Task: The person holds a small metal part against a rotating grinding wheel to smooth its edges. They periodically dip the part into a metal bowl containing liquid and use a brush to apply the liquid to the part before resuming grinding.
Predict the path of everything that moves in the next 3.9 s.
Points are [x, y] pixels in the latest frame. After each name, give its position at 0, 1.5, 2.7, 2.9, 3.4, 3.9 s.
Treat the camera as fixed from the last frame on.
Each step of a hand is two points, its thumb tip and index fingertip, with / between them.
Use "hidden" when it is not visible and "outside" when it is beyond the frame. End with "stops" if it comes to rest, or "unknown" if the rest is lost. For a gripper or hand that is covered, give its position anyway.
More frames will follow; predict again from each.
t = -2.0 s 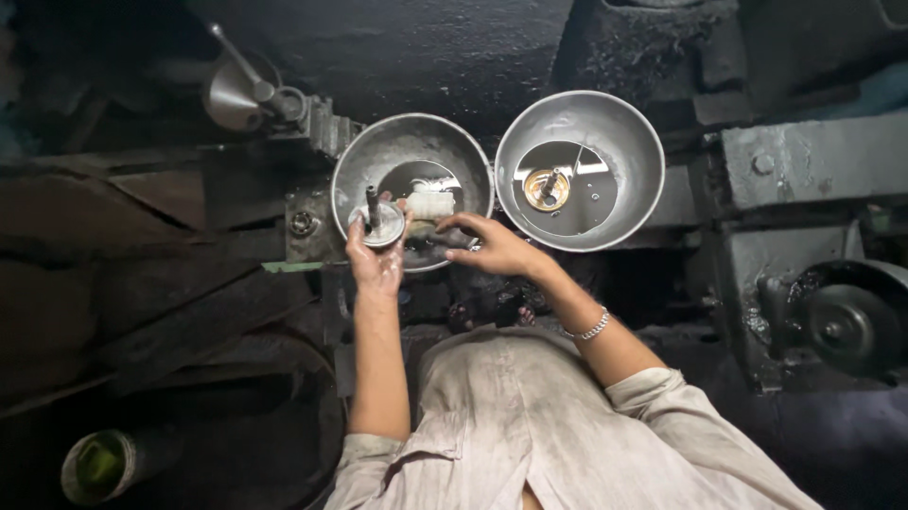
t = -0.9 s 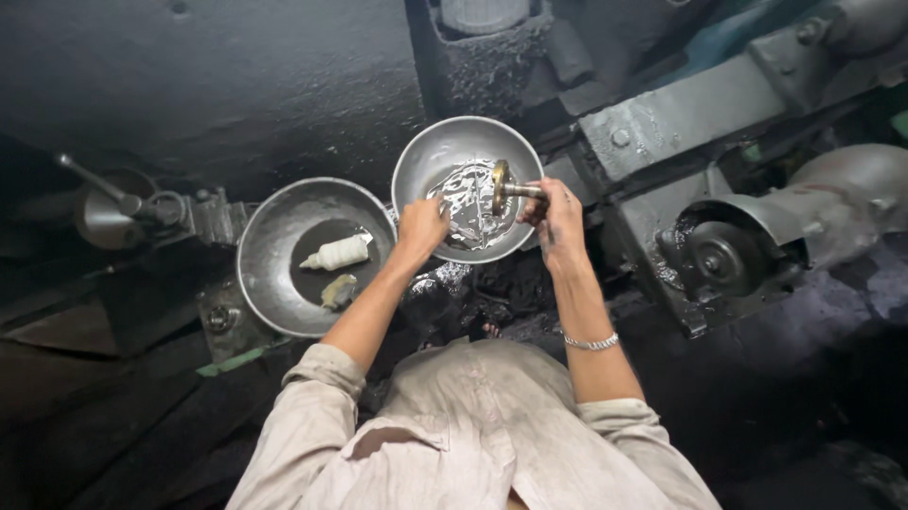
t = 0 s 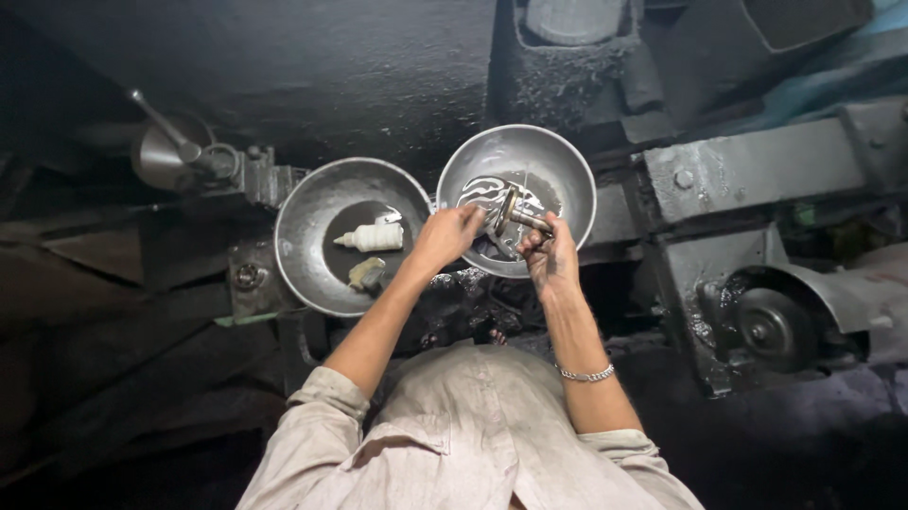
brass-tinted metal disc with shaft: [516, 213] [263, 214] [600, 362] [646, 382] [705, 411] [737, 380]
left hand: [483, 214]/[479, 209] [261, 213]/[258, 180] [587, 309]/[582, 332] [612, 336]/[629, 357] [671, 396]/[664, 373] [687, 370]/[691, 365]
right hand: [552, 214]/[540, 222] [496, 284]/[489, 281] [644, 365]/[632, 353] [653, 408]/[661, 381] [672, 437]/[663, 396] [703, 390]/[722, 357]

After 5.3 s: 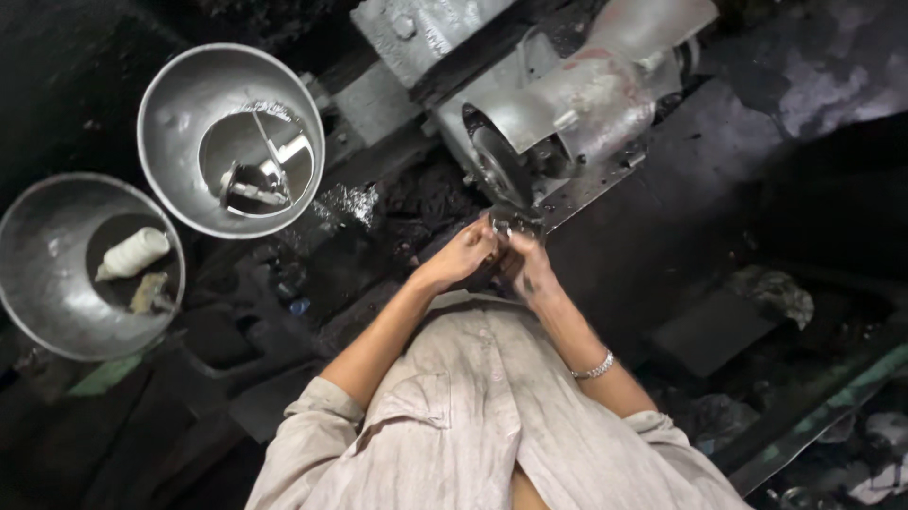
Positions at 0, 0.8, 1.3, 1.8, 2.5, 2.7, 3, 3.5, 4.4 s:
brass-tinted metal disc with shaft: [515, 227] [493, 209] [510, 221] [506, 208] [493, 229] [491, 216] [497, 210] [516, 221] [487, 263]
left hand: [500, 227]/[507, 240] [478, 228]/[492, 203] [495, 231]/[509, 213] [499, 209]/[509, 200] [470, 248]/[484, 217] [474, 228]/[487, 211] [480, 214]/[492, 203] [501, 218]/[516, 215] [452, 263]/[485, 239]
right hand: [508, 233]/[492, 226] [497, 222]/[474, 213] [512, 241]/[489, 227] [517, 218]/[494, 209] [493, 252]/[476, 231] [499, 233]/[478, 220] [502, 220]/[482, 215] [516, 225]/[496, 218] [478, 293]/[465, 248]

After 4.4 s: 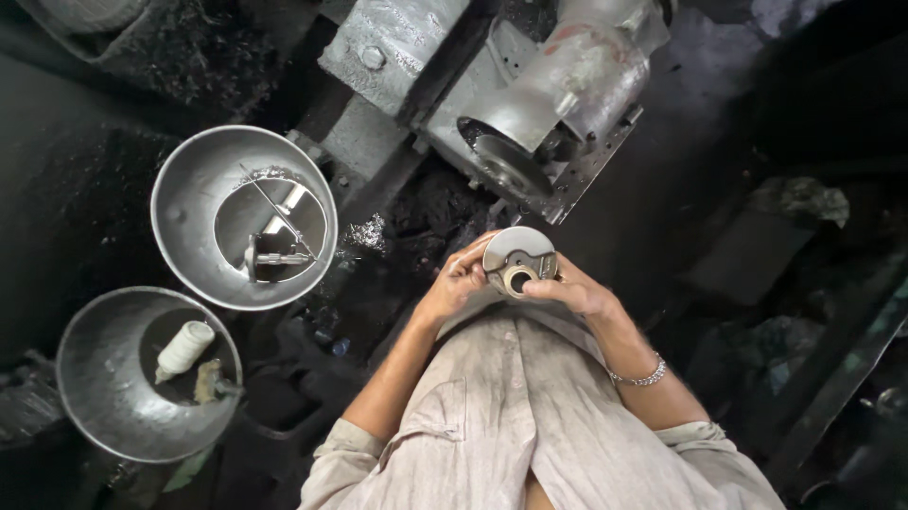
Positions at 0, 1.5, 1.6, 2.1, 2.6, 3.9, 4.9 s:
brass-tinted metal disc with shaft: [519, 261] [529, 201] [530, 201] [592, 221] [531, 213] [583, 243] [529, 198]
left hand: [485, 271]/[507, 237] [512, 214]/[520, 197] [516, 213]/[523, 195] [559, 250]/[571, 200] [495, 214]/[539, 206] [537, 261]/[573, 218] [523, 207]/[527, 208]
right hand: [521, 294]/[494, 253] [523, 212]/[512, 208] [526, 211]/[514, 207] [577, 255]/[568, 210] [540, 221]/[527, 212] [603, 293]/[569, 239] [577, 171]/[525, 213]

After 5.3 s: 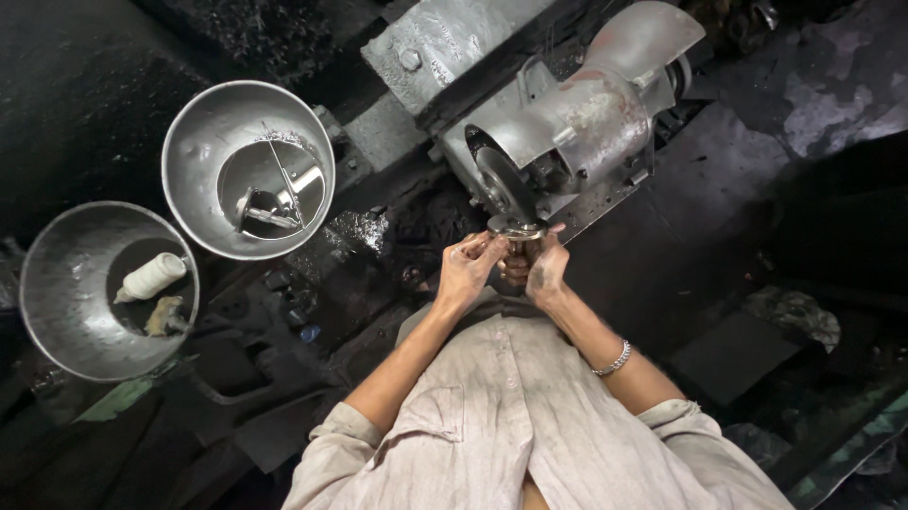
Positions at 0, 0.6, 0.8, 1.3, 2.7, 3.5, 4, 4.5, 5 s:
brass-tinted metal disc with shaft: [518, 229] [530, 233] [530, 232] [520, 232] [535, 238] [560, 261] [565, 224] [543, 235] [550, 259]
left hand: [503, 241]/[504, 245] [508, 228]/[514, 245] [511, 226]/[515, 245] [494, 242]/[498, 251] [527, 258]/[528, 247] [531, 266]/[542, 260] [535, 236]/[542, 232] [520, 246]/[525, 244] [520, 263]/[531, 253]
right hand: [569, 219]/[509, 251] [580, 225]/[516, 246] [580, 228]/[520, 250] [571, 224]/[510, 250] [574, 232]/[515, 245] [535, 285]/[549, 249] [550, 254]/[555, 219] [538, 257]/[530, 237] [583, 240]/[536, 267]

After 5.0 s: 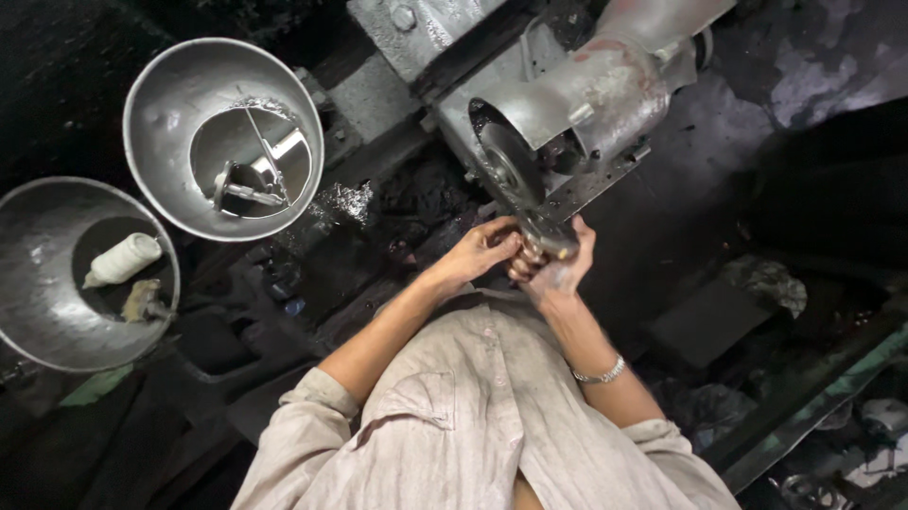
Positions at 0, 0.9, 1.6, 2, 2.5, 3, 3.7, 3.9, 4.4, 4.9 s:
brass-tinted metal disc with shaft: [548, 237] [548, 211] [540, 225] [521, 209] [538, 209] [530, 217] [532, 222] [541, 269] [538, 233] [538, 222]
left hand: [517, 242]/[528, 230] [531, 219]/[535, 215] [527, 240]/[533, 221] [508, 225]/[511, 210] [523, 221]/[528, 215] [519, 237]/[522, 215] [522, 241]/[527, 225] [514, 294]/[530, 244] [505, 233]/[507, 224] [508, 220]/[516, 219]
right hand: [582, 218]/[534, 246] [580, 198]/[531, 213] [586, 212]/[528, 220] [565, 192]/[512, 206] [580, 196]/[533, 218] [577, 197]/[516, 221] [577, 200]/[519, 214] [578, 221]/[508, 234] [586, 206]/[506, 227] [581, 198]/[527, 238]

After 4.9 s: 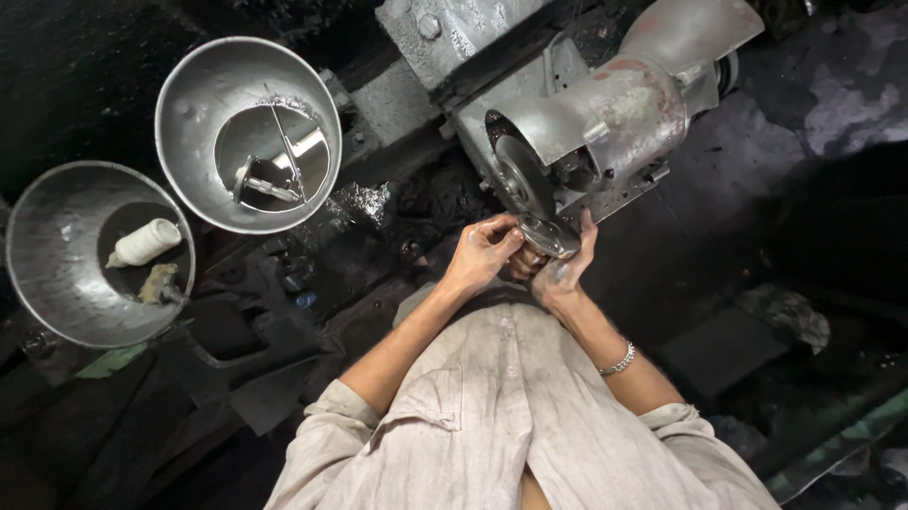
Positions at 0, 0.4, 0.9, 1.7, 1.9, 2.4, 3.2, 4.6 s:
brass-tinted metal disc with shaft: [549, 235] [567, 247] [567, 247] [561, 229] [561, 232] [566, 241] [540, 238] [540, 255]
left hand: [519, 232]/[528, 231] [538, 242]/[548, 235] [533, 247]/[545, 245] [539, 225]/[551, 215] [538, 226]/[550, 216] [535, 234]/[548, 227] [519, 251]/[517, 225] [516, 286]/[519, 233]
right hand: [595, 215]/[537, 251] [617, 226]/[554, 244] [561, 264]/[558, 239] [549, 242]/[563, 210] [548, 246]/[562, 216] [548, 256]/[563, 229] [586, 236]/[525, 256] [578, 260]/[547, 241]

